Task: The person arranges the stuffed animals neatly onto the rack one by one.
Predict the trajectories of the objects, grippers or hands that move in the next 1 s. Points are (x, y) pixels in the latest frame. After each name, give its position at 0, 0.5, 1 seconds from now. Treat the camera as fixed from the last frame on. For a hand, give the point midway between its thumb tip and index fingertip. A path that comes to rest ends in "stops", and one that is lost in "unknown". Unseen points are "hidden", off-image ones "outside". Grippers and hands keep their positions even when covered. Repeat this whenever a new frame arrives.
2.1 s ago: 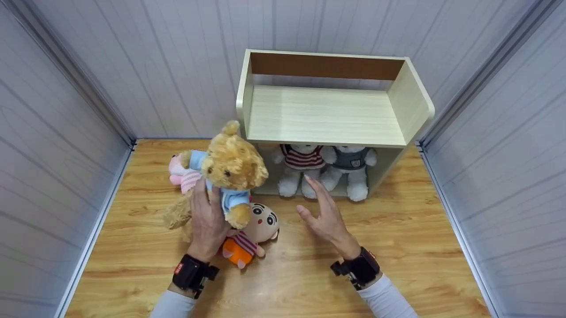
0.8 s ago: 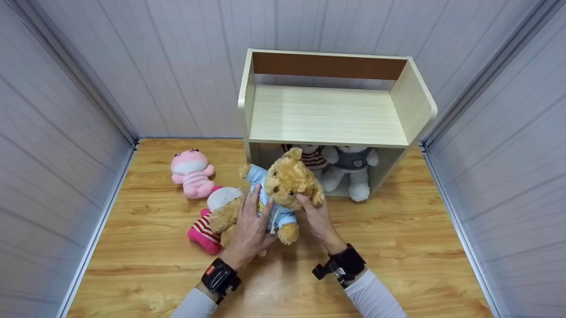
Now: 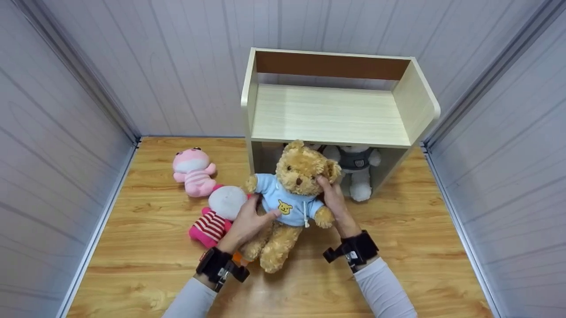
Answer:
brown teddy bear in blue hoodie: (287, 202) (284, 202) (270, 202)

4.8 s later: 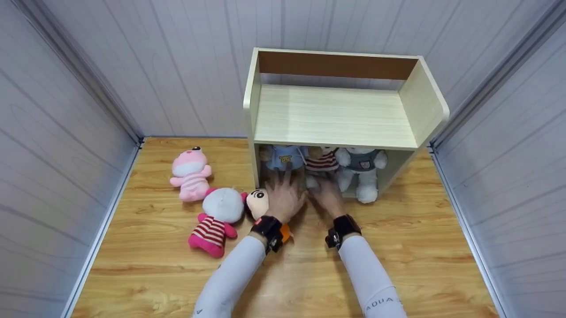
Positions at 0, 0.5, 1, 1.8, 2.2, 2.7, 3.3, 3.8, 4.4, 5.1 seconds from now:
left hand: (301, 180) (294, 170) (293, 169) (291, 179) (292, 185) (288, 194) (264, 187) (226, 177) (177, 177) (184, 185)
right hand: (307, 181) (305, 183) (305, 183) (302, 184) (305, 186) (312, 190) (322, 194) (328, 197) (334, 202) (337, 210)

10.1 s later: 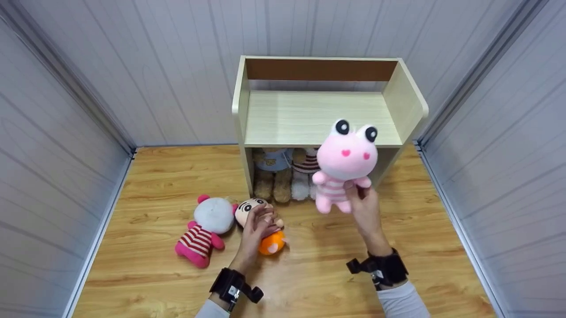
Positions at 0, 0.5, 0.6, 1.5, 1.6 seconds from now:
pink frog plush: (344, 167) (370, 130) (374, 123) (377, 79) hidden
right hand: (342, 173) (366, 135) (372, 127) (376, 87) unknown

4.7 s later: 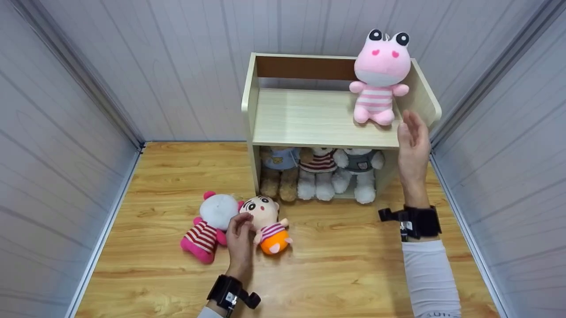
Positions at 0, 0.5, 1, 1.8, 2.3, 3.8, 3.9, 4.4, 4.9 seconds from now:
Shin-chan doll with orange shorts: (266, 224) (266, 224) (268, 223) (283, 219) (294, 211) (311, 196) (313, 193) (326, 178) (339, 151)
left hand: (245, 217) (240, 220) (247, 214) (263, 207) (277, 198) (288, 208) (287, 208) (276, 206) (274, 206)
right hand: (403, 116) (395, 141) (369, 170) (324, 202) (301, 216) (313, 207) (315, 205) (327, 189) (338, 165)

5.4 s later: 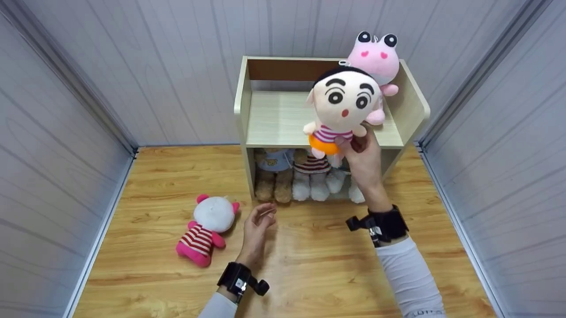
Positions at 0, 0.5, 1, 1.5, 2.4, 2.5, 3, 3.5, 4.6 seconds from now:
Shin-chan doll with orange shorts: (340, 113) (330, 93) (325, 85) stops
left hand: (269, 209) (267, 210) (265, 210) (272, 207) (268, 212) (267, 211) (265, 217) (264, 218) (260, 221)
right hand: (340, 128) (335, 108) (331, 100) (329, 96) (328, 95) (330, 96) (330, 96) (330, 98) (340, 115)

